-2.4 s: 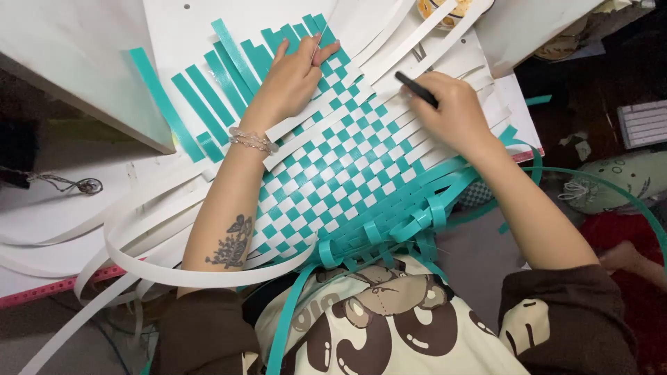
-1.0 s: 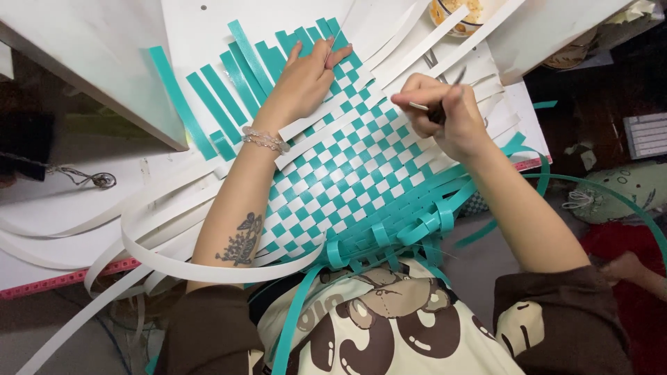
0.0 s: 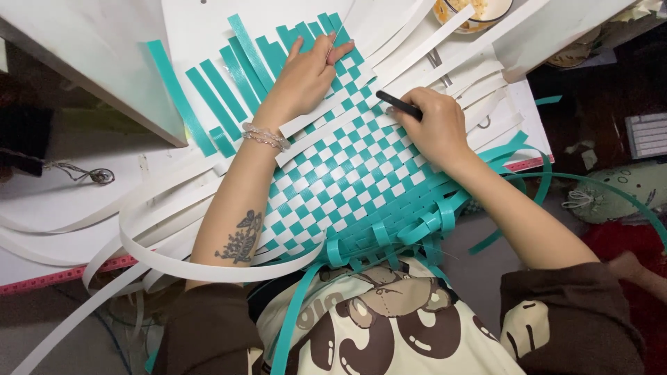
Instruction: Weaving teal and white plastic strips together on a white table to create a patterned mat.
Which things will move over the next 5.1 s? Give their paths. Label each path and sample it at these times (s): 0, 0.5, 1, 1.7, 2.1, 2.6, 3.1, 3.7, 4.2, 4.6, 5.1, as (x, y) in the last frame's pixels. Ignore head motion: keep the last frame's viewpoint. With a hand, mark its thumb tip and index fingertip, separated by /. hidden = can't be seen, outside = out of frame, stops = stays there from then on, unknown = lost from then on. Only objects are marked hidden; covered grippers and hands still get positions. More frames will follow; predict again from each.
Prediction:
black tweezers: (400, 105) (396, 108) (390, 97) (390, 94) (387, 94) (391, 95) (389, 103) (385, 97) (381, 94) (375, 97) (392, 95)
white plastic strip: (401, 112) (381, 116) (384, 113) (383, 111) (383, 110) (385, 110) (382, 116) (381, 116) (383, 113) (378, 113) (388, 109)
long white plastic strip: (338, 35) (338, 35) (337, 34) (338, 32) (339, 32) (339, 32) (337, 32) (339, 32) (349, 13) outside (353, 1)
left hand: (325, 65)/(327, 72) (324, 64)/(328, 71) (324, 64)/(329, 72) (324, 64)/(328, 70) (326, 63)/(328, 71) (324, 63)/(327, 70) (324, 62)/(328, 70) (325, 62)/(329, 70) (332, 68)/(340, 67) stops
right hand: (391, 109)/(399, 111) (393, 111)/(403, 121) (383, 114)/(393, 120) (380, 113)/(388, 119) (381, 115)/(394, 120) (382, 112)/(394, 119) (386, 115)/(403, 125) (384, 117)/(389, 123) (387, 117)/(384, 114) (383, 117)/(382, 113) (398, 108)/(398, 104)

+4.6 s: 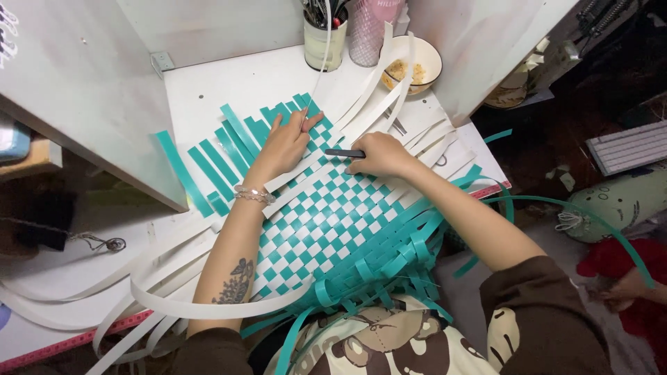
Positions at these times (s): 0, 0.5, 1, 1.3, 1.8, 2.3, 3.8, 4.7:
black tweezers: (345, 153) (358, 150) (360, 146) (356, 148) (333, 184) (313, 189) (425, 150) (415, 144)
white plastic strip: (349, 166) (356, 161) (356, 159) (351, 163) (334, 177) (323, 188) (308, 201) (308, 201)
long white plastic strip: (316, 85) (314, 87) (310, 98) (309, 101) (310, 98) (313, 92) (308, 102) (309, 100)
right hand: (353, 168)/(353, 165) (364, 159)/(365, 156) (358, 160)/(363, 163) (352, 163)/(357, 165) (318, 195)/(347, 182) (321, 194)/(329, 197) (413, 160)/(402, 159) (400, 157)/(394, 152)

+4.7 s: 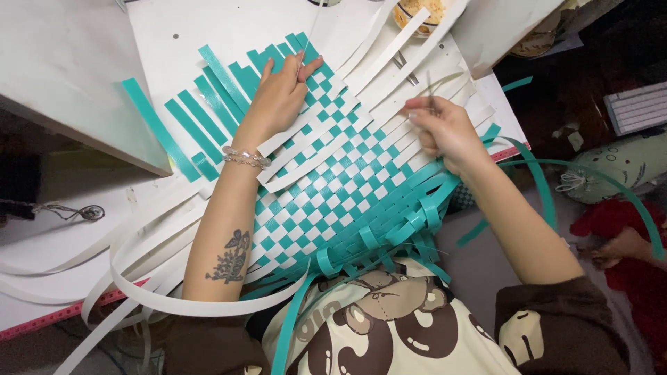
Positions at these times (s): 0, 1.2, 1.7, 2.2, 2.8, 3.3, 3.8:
black tweezers: (431, 99) (397, 110) (460, 82) (472, 86) (518, 25) (405, 111) (383, 120)
white plastic strip: (415, 115) (434, 62) (436, 111) (425, 122) (460, 75) (378, 139) (375, 135)
right hand: (413, 115)/(406, 108) (412, 122)/(412, 116) (454, 100)/(464, 90) (448, 124)/(449, 104) (473, 39)/outside (384, 136)/(398, 133) (374, 133)/(384, 132)

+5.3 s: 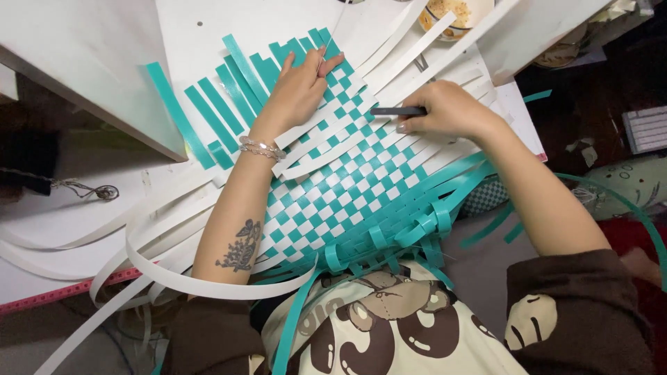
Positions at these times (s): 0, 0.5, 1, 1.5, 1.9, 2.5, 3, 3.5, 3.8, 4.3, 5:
black tweezers: (399, 110) (384, 127) (358, 154) (280, 235) (349, 190) (497, 113) (571, 114) (440, 152) (442, 141) (497, 130) (456, 186)
white plastic strip: (397, 126) (382, 140) (366, 161) (347, 175) (321, 193) (333, 180) stops
white plastic strip: hidden hidden hidden hidden hidden (461, 152) (461, 152) (441, 160) (442, 160) (498, 124) (412, 205)
right hand: (399, 129)/(401, 128) (382, 143)/(386, 141) (369, 157)/(384, 160) (301, 225)/(313, 223) (350, 197)/(347, 189) (468, 132)/(469, 118) (552, 85)/(578, 59) (439, 151)/(435, 141) (439, 142)/(437, 131) (463, 140)/(478, 140) (422, 195)/(419, 186)

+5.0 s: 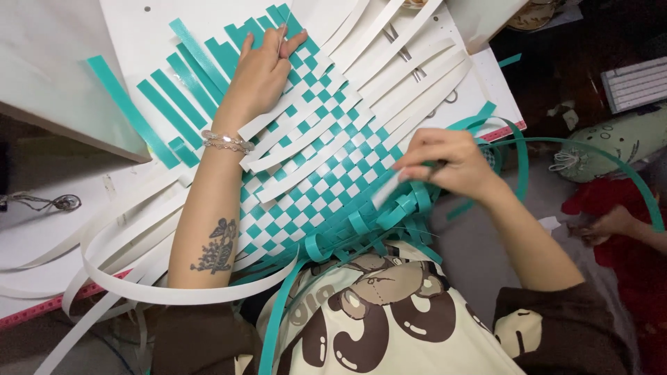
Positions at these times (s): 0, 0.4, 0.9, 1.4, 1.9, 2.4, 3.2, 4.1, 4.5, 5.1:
black tweezers: (432, 164) (437, 141) (429, 139) (400, 134) (394, 149) (367, 185) (406, 116) (455, 88) (437, 161) (409, 120)
white plastic strip: (389, 187) (402, 154) (399, 159) (391, 155) (390, 161) (371, 178) (370, 163) (339, 206) stops
white plastic strip: (429, 106) (429, 106) (429, 106) (429, 106) (429, 106) (429, 106) (429, 106) (462, 73) (413, 176) (386, 144)
long white plastic strip: (288, 19) (287, 19) (287, 20) (286, 20) (285, 21) (286, 19) (285, 19) (284, 22) (293, 2) (284, 23)
right hand: (399, 176)/(396, 167) (415, 142)/(436, 148) (409, 152)/(436, 156) (388, 148)/(407, 150) (389, 157)/(394, 157) (357, 196)/(388, 178) (395, 123)/(386, 115) (430, 102)/(454, 94) (407, 161)/(385, 134) (391, 138)/(396, 135)

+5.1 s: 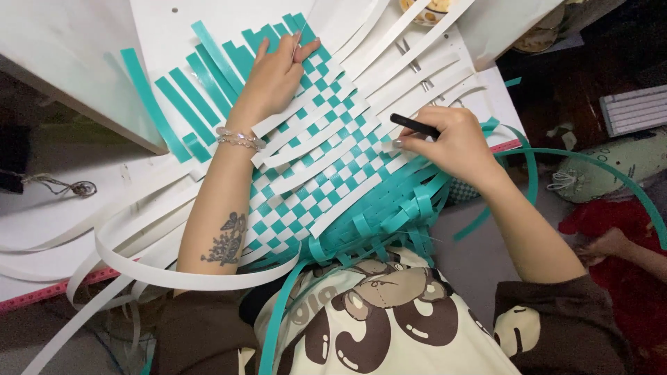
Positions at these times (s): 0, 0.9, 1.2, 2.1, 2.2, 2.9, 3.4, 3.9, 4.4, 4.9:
black tweezers: (415, 126) (387, 128) (383, 127) (355, 167) (350, 167) (351, 159) (321, 20) (288, 4) (284, 4) (297, 14)
white plastic strip: (393, 145) (383, 145) (378, 146) (353, 176) (355, 177) (327, 196) (331, 188) stops
long white plastic strip: (302, 29) (303, 30) (303, 29) (303, 29) (302, 30) (301, 29) (269, 10) (253, 15) stops
teal and white woven mat: (316, 162) (316, 163) (316, 162) (317, 163) (317, 164) (317, 163) (307, 154) stops
left hand: (290, 66)/(292, 69) (290, 66)/(294, 69) (290, 66)/(294, 69) (292, 67)/(295, 70) (292, 68)/(296, 71) (291, 65)/(293, 69) (274, 51)/(265, 48) (264, 47)/(255, 41) (263, 47)/(256, 39) (262, 47)/(252, 43)
right hand: (397, 142)/(402, 140) (383, 144)/(396, 144) (377, 146)/(382, 140) (353, 175)/(376, 170) (363, 167)/(381, 172) (345, 167)/(334, 166) (322, 41)/(309, 33) (299, 21)/outside (308, 16)/(281, 2) (295, 36)/(317, 33)

